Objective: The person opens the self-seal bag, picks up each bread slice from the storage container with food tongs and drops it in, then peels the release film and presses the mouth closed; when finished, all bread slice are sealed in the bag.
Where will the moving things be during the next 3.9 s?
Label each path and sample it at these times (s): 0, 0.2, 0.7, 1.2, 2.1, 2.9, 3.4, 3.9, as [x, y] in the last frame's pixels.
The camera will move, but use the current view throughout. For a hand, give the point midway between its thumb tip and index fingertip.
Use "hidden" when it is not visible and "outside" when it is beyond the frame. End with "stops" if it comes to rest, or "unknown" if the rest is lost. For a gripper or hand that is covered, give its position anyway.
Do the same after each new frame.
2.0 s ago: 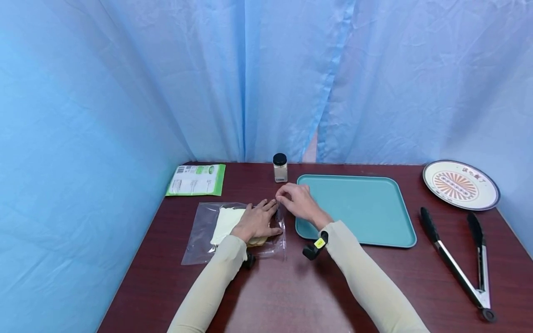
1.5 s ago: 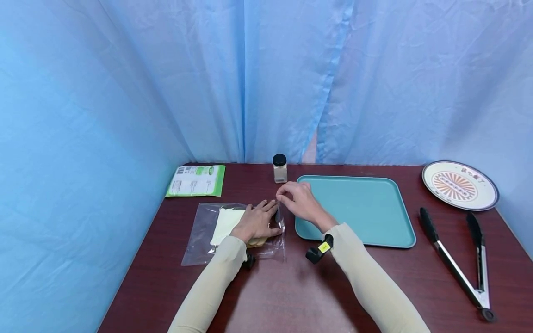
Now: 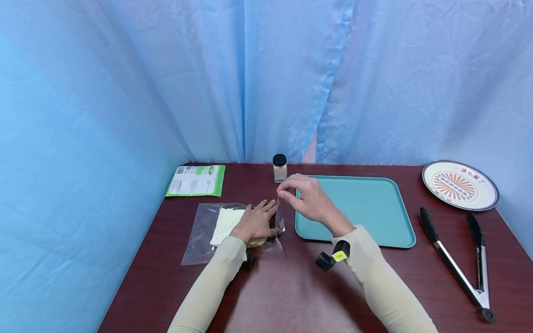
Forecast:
thin release film strip: [278, 225] [278, 224] [280, 223] [289, 220] [343, 222] [396, 255] [407, 273] [401, 278]
right hand: [282, 192] [284, 191] [290, 191] [301, 190] [362, 198] [428, 226] [439, 239] [430, 248]

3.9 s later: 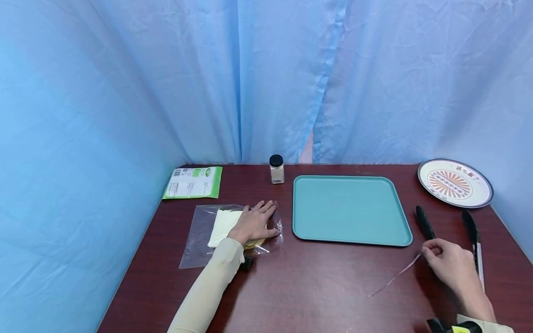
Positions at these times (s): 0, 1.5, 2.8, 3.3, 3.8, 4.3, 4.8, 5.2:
clear self-seal bag with bread slices: [232, 234] [232, 234] [232, 234] [234, 232] [234, 233] [233, 240] [233, 245] [236, 247]
right hand: [426, 246] [419, 240] [307, 250] [261, 275] [255, 277] [266, 266] [270, 251] [268, 240]

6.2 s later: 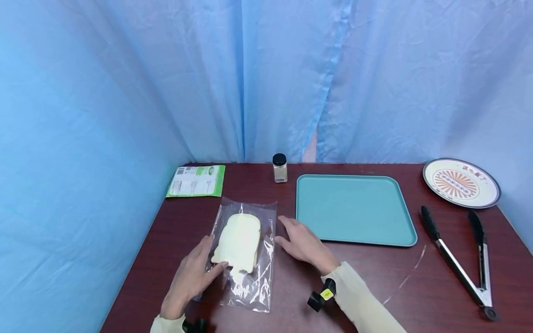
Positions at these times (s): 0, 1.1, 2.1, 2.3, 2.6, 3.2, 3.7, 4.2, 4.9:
clear self-seal bag with bread slices: [239, 251] [240, 251] [238, 250] [238, 246] [239, 234] [235, 211] [245, 216] [245, 223] [240, 247]
left hand: [225, 245] [225, 210] [226, 211] [222, 207] [212, 202] [199, 200] [204, 205] [203, 210] [191, 234]
right hand: [282, 224] [282, 215] [273, 215] [272, 211] [272, 203] [273, 194] [280, 199] [281, 201] [280, 223]

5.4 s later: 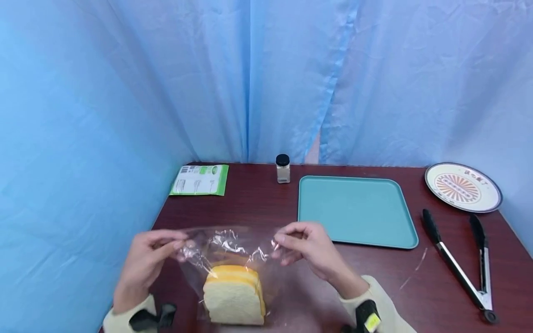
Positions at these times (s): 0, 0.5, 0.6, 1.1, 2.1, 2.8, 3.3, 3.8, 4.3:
clear self-seal bag with bread slices: [233, 275] [244, 248] stops
left hand: [193, 237] [226, 212] [227, 212] [231, 206] stops
right hand: [278, 236] [281, 214] [281, 214] [281, 210] [282, 207] [283, 205] [284, 204] [285, 207] [280, 206]

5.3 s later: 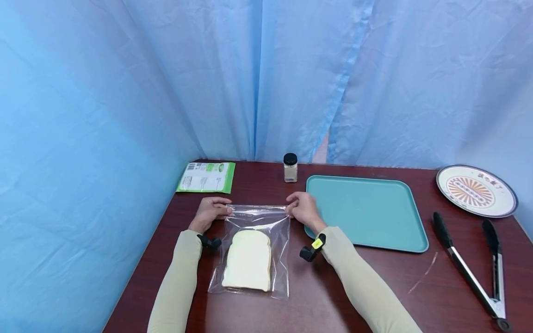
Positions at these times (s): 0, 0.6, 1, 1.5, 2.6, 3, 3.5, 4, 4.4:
left hand: [237, 204] [238, 207] [238, 207] [240, 206] [244, 212] [246, 213] [246, 212] [248, 202] [253, 198]
right hand: [291, 204] [290, 204] [292, 205] [287, 204] [279, 211] [276, 212] [277, 211] [273, 207] [273, 194]

